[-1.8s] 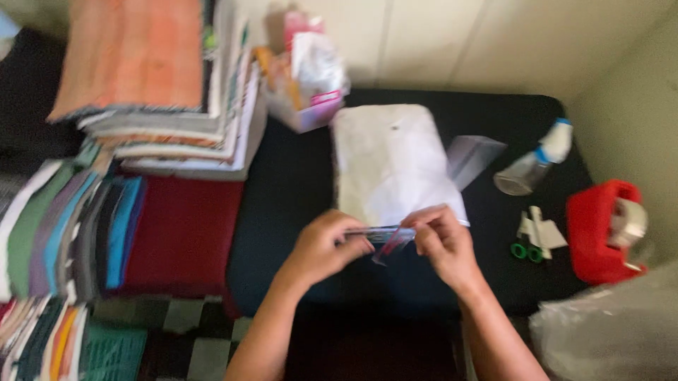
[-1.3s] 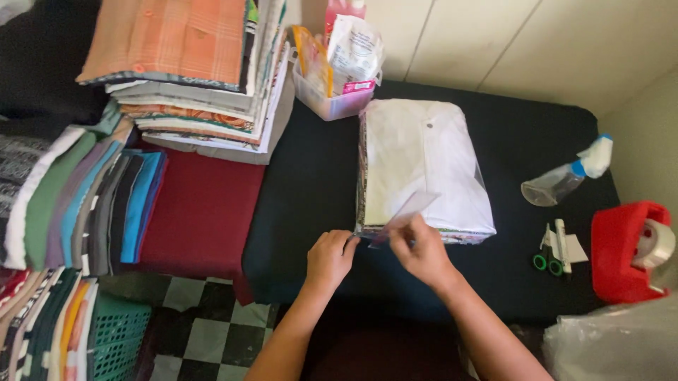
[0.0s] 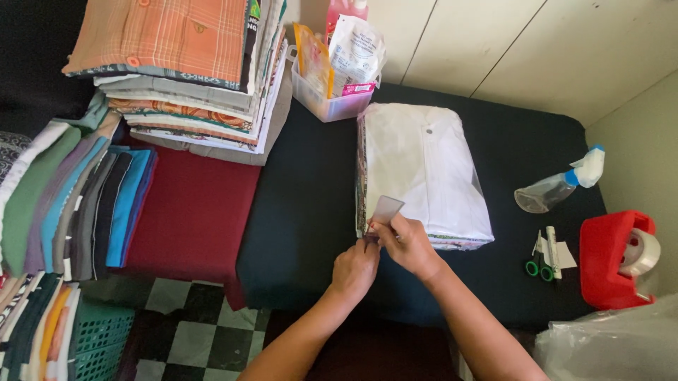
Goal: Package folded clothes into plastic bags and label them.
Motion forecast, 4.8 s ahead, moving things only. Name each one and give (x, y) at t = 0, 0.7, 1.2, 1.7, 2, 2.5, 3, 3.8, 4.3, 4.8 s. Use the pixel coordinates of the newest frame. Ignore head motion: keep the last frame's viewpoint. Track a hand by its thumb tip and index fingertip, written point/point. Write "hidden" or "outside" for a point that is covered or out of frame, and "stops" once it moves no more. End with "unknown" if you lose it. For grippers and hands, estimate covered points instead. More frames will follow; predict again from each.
clear plastic ruler: (382, 217) (377, 224) (371, 225) (364, 231) (365, 221) (361, 228) (362, 231) (343, 234) (323, 231) (326, 236)
left hand: (378, 249)/(372, 254) (374, 250)/(372, 243) (371, 250)/(370, 246) (370, 244)/(362, 240) (372, 236)/(368, 233) (372, 238)/(370, 234) (374, 240)/(367, 238) (367, 241)/(368, 239) (360, 244)/(357, 237) (363, 247)/(358, 240)
right hand: (376, 227)/(378, 222) (384, 243)/(396, 236) (379, 246)/(387, 258) (381, 242)/(388, 257) (381, 247)/(390, 255) (376, 245)/(381, 248) (378, 247)/(383, 254) (375, 251)/(378, 256) (671, 280)/outside (639, 293)/(629, 294)

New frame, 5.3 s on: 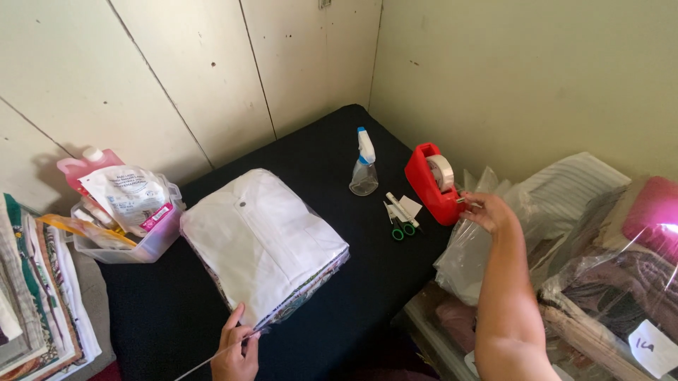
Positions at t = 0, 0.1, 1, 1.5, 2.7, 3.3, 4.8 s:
clear plastic ruler: (216, 356) (213, 355) (225, 334) (238, 316) (240, 309) (245, 307) (231, 321)
left hand: (257, 334)/(250, 333) (256, 333)/(248, 332) (253, 323)/(249, 324) (251, 324)/(240, 301) (252, 318)/(240, 299) (249, 319)/(241, 300) (242, 320)/(242, 322)
right hand: (470, 194)/(465, 194) (467, 198)/(464, 198) (465, 202)/(461, 201) (295, 326)/(288, 325) (278, 328)/(271, 310) (260, 319)/(264, 318) (262, 310)/(266, 310)

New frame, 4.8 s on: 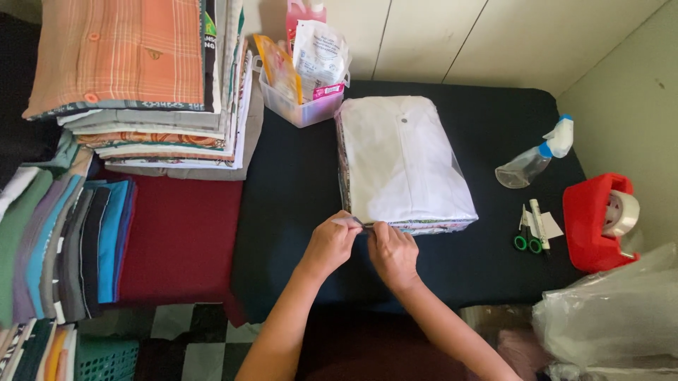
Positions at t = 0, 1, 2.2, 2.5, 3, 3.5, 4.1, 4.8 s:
clear plastic bag of folded clothes: (403, 165) (403, 165) (403, 165) (403, 165) (406, 171) (404, 170) (400, 167) (394, 190)
clear plastic ruler: (349, 222) (339, 222) (313, 209) (540, 185) (496, 220) (490, 217) (487, 222) (487, 222)
left hand: (358, 227)/(356, 229) (359, 231)/(352, 231) (374, 255)/(370, 248) (365, 246)/(341, 191) (364, 245)/(358, 196) (369, 242)/(360, 196) (399, 213)/(390, 184) (400, 211)/(395, 185)
right hand: (373, 230)/(378, 232) (372, 235)/(387, 237) (379, 275)/(387, 253) (494, 248)/(496, 246) (495, 257)/(511, 249) (496, 246)/(512, 236) (414, 211)/(423, 183) (409, 204)/(413, 180)

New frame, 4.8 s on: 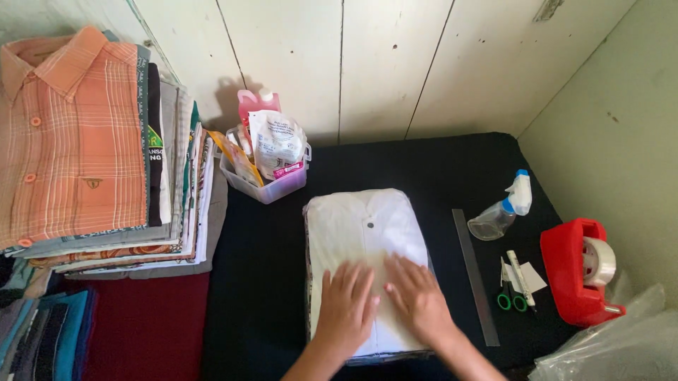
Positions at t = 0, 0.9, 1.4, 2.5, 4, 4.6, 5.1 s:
clear plastic bag of folded clothes: (369, 273) (363, 274) (371, 273) (372, 277) (382, 278) stops
left hand: (376, 299)/(369, 269) (352, 239)/(342, 213) (342, 221)/(336, 203) (363, 238)/(357, 214) (302, 354)/(304, 338) (323, 365)/(327, 363) (326, 369)/(334, 358)
right hand: (387, 287)/(389, 259) (362, 247)/(368, 218) (373, 219)/(380, 198) (362, 244)/(369, 216) (475, 342)/(468, 323) (452, 369)/(438, 362) (440, 362)/(428, 355)

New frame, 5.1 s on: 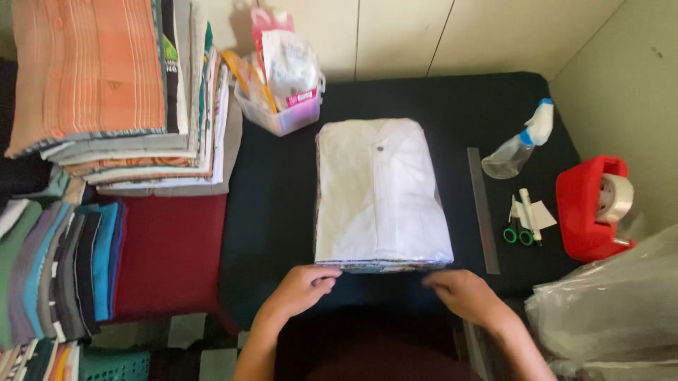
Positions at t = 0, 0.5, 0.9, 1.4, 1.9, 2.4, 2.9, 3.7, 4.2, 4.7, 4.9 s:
clear plastic bag of folded clothes: (380, 196) (380, 210) (374, 200) (354, 201) (350, 217) (359, 229) (356, 230) (374, 190) (370, 180) stops
white marker pen: (531, 216) (531, 216) (531, 216) (531, 216) (531, 216) (531, 216) (531, 216) (531, 216) (532, 221) (521, 232) (440, 260)
black marker cap: hidden hidden hidden hidden hidden hidden hidden hidden (542, 244) (462, 273) (420, 289)
left hand: (332, 282)/(340, 275) (299, 253)/(303, 250) (296, 243)/(307, 235) (260, 243)/(258, 230) (274, 237)/(278, 229) (289, 173)/(281, 165) (314, 265)/(296, 257) (332, 211)/(328, 196) (300, 231)/(293, 220) (322, 263)/(323, 257) (407, 307)/(406, 283)
right hand: (438, 284)/(428, 277) (447, 241)/(440, 236) (441, 240)/(435, 236) (387, 282)/(383, 276) (417, 174)/(414, 185) (446, 288)/(437, 297) (431, 198)/(429, 196) (439, 209)/(443, 208) (537, 239)/(546, 234) (512, 249)/(497, 250) (434, 275)/(417, 279)

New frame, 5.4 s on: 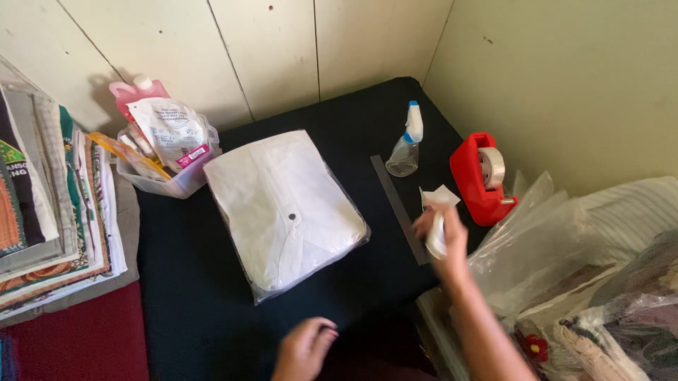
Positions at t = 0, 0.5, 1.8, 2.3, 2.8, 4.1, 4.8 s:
clear plastic bag of folded clothes: (285, 212) (285, 212) (287, 200) (285, 193) stops
white marker pen: (436, 233) (445, 192) (321, 273) (382, 291) (378, 272) (364, 261) (378, 265)
black marker cap: (282, 308) (220, 314) stops
small white paper label: (445, 197) (434, 195) (299, 310) (321, 297) (322, 294) (326, 288) (324, 287)
left hand: (329, 331)/(328, 326) (231, 312)/(209, 300) (291, 317)/(291, 315) (315, 296)/(311, 298) (321, 309)/(310, 297) (339, 334)/(334, 299) (337, 330)/(321, 292)
right hand: (432, 216)/(427, 213) (443, 199)/(446, 184) (310, 266)/(318, 261) (353, 273)/(355, 248) (355, 277)/(353, 273) (346, 270)/(345, 268) (359, 261)/(355, 257)

